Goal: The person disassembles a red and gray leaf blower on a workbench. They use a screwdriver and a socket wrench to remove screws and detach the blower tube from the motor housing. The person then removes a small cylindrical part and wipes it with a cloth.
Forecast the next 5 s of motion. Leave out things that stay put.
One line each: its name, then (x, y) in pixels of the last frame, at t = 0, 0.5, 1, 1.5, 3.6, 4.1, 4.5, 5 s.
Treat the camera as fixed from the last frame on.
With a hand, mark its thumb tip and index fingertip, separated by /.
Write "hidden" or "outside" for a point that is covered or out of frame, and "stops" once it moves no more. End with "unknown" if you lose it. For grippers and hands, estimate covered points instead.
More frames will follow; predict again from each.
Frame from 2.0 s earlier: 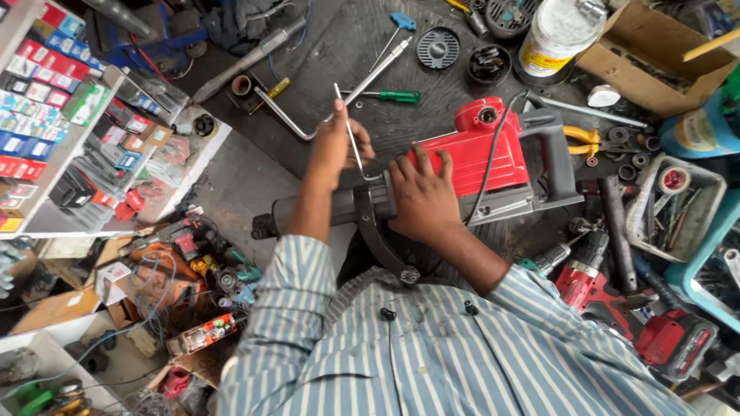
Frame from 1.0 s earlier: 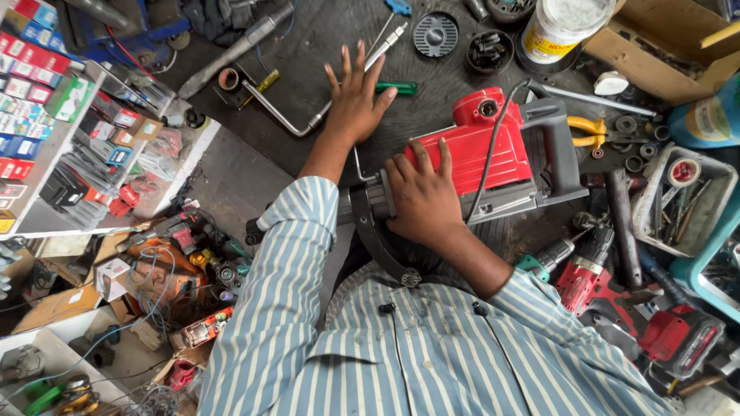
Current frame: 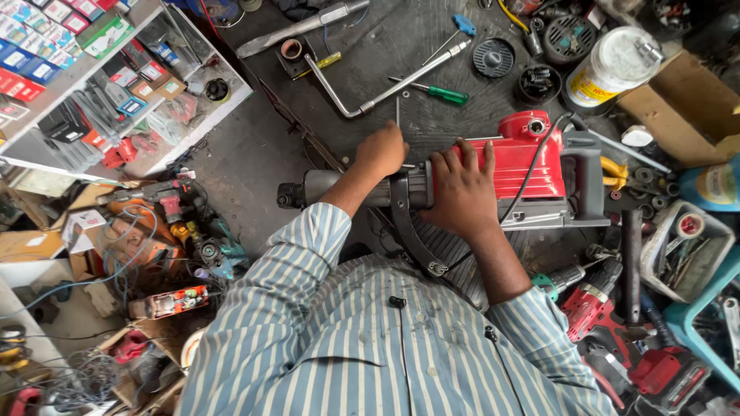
silver L-shaped hex key: (399, 134) (388, 127) (408, 158) (404, 172) (415, 154) (411, 158) (407, 154) (400, 154)
left hand: (408, 142)/(393, 132) (405, 161)/(397, 141) (414, 161)/(406, 153) (404, 166)/(407, 158) (417, 168)/(412, 153) (418, 166)/(419, 147) (412, 157)/(410, 149) (405, 148)/(408, 167)

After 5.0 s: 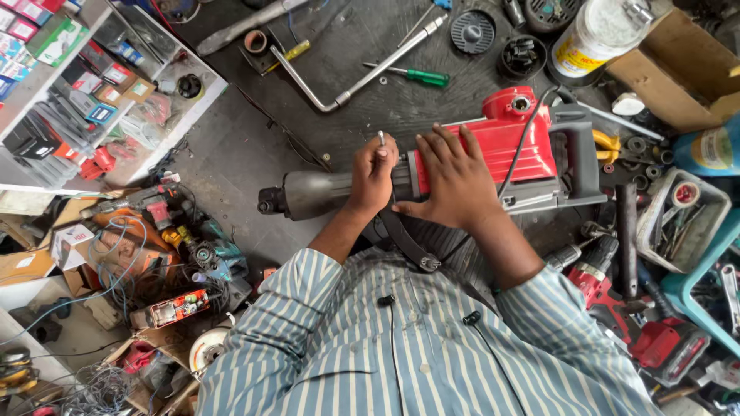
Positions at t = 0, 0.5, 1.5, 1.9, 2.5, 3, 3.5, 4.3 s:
silver L-shaped hex key: (382, 148) (381, 126) (380, 156) (379, 185) (386, 195) (388, 183) (387, 160) (380, 155)
left hand: (387, 142)/(392, 160) (381, 102)/(384, 136) (388, 164)/(381, 152) (382, 168)/(385, 161) (380, 170)/(389, 164) (387, 174)/(386, 168) (391, 166)/(384, 155) (390, 138)/(388, 150)

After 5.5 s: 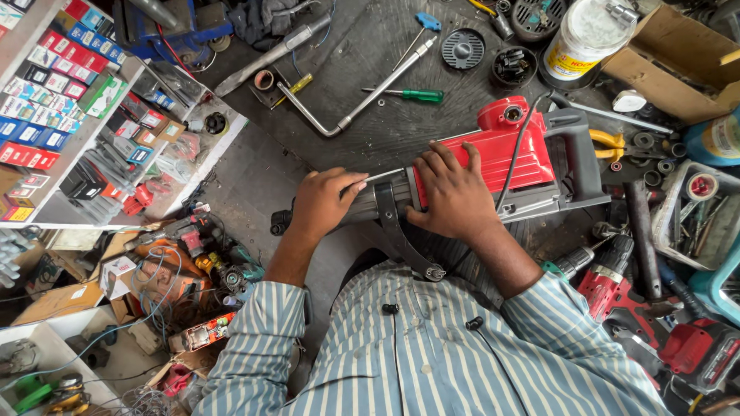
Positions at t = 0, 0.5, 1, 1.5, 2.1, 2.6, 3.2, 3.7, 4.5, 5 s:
silver L-shaped hex key: (372, 179) (372, 180) (359, 180) (349, 181) (349, 181) (350, 181) (353, 179) (354, 181) (311, 156) (379, 187)
left hand: (365, 184)/(365, 174) (367, 187)/(365, 178) (342, 165)/(340, 154) (323, 191)/(315, 165) (315, 184)/(314, 179) (312, 183)/(314, 183) (320, 170)/(318, 193) (317, 210)/(324, 186) (333, 164)/(335, 162) (377, 184)/(385, 180)
right hand: (408, 211)/(421, 158) (409, 211)/(422, 157) (380, 183)/(378, 177) (382, 180)/(381, 176) (381, 180)/(381, 175) (381, 179)/(381, 175) (380, 182)/(382, 177) (387, 178)/(379, 178) (416, 177)/(421, 146) (409, 193)/(422, 158)

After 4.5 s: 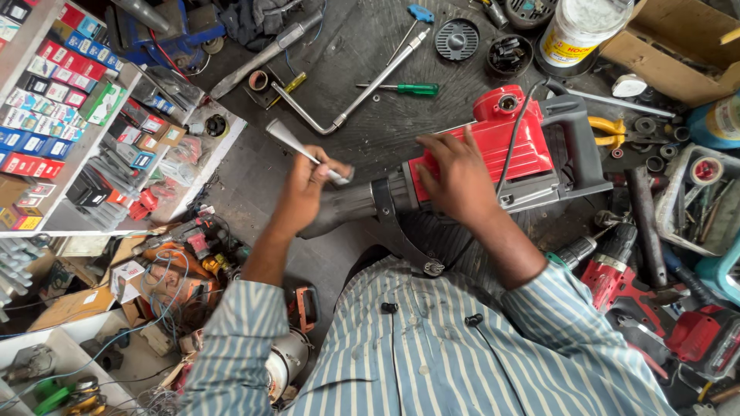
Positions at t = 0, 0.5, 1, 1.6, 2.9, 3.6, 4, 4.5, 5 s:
silver L-shaped hex key: (308, 155) (376, 184) (385, 196) (369, 152) (372, 136) (403, 221) (380, 177) (376, 157) (389, 168)
left hand: (329, 162)/(332, 160) (374, 181)/(382, 177) (379, 181)/(388, 177) (375, 155)/(383, 148) (376, 124)/(379, 139) (403, 212)/(402, 215) (386, 174)/(391, 181) (378, 155)/(385, 165) (387, 170)/(390, 181)
right hand: (413, 172)/(417, 140) (407, 189)/(419, 152) (403, 206)/(418, 150) stops

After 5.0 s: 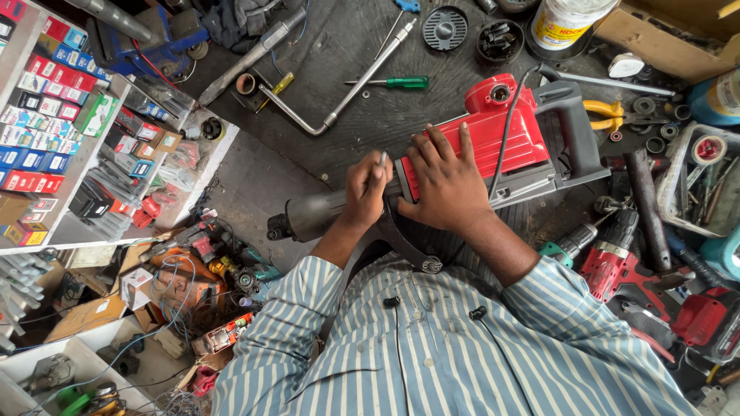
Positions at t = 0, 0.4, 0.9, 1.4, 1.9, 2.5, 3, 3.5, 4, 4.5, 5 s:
silver L-shaped hex key: (382, 166) (370, 176) (370, 185) (379, 175) (365, 118) (374, 130) (380, 138) (359, 145) (359, 180) (361, 179) (339, 193)
left hand: (379, 169)/(384, 179) (362, 180)/(365, 186) (366, 185)/(368, 186) (382, 173)/(381, 181) (354, 100)/(372, 136) (379, 118)/(366, 132) (384, 144)/(378, 136) (345, 153)/(350, 137) (346, 188)/(348, 182) (343, 188)/(348, 181) (341, 217)/(330, 187)
right hand: (401, 203)/(416, 147) (401, 204)/(415, 147) (405, 204)/(416, 148) (410, 204)/(419, 149) (405, 199)/(416, 144) (408, 201)/(414, 145) (409, 202)/(414, 147) (409, 201)/(414, 146) (409, 202)/(415, 147) (391, 196)/(397, 151) (363, 185)/(362, 182)

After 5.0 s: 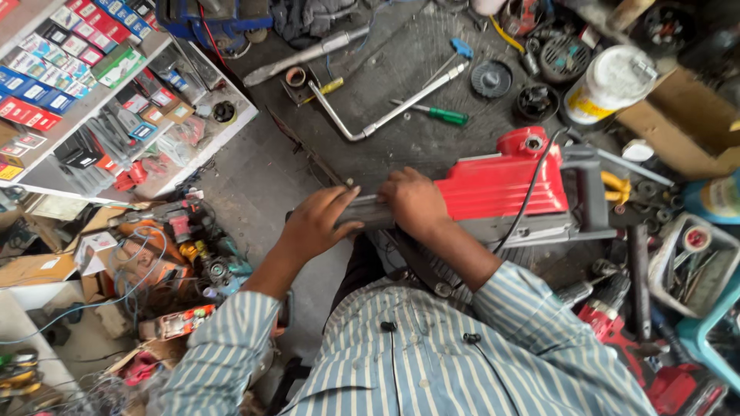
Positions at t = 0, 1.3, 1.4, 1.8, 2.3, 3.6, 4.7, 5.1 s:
chrome L-shaped socket wrench: (393, 112) (391, 115) (391, 115) (357, 132) (307, 214) (298, 206) (315, 200) (310, 202)
left hand: (358, 223)/(355, 192) (375, 150)/(367, 122) (372, 145)/(365, 127) (353, 146)/(335, 140) (291, 226)/(280, 217) (306, 221)/(315, 193) (290, 213)/(303, 216) (264, 257)/(250, 241)
right hand: (385, 198)/(383, 195) (400, 180)/(403, 171) (400, 179)/(401, 170) (452, 204)/(456, 187) (365, 213)/(360, 213) (295, 232)/(321, 191) (339, 229)/(317, 187) (338, 226)/(322, 187)

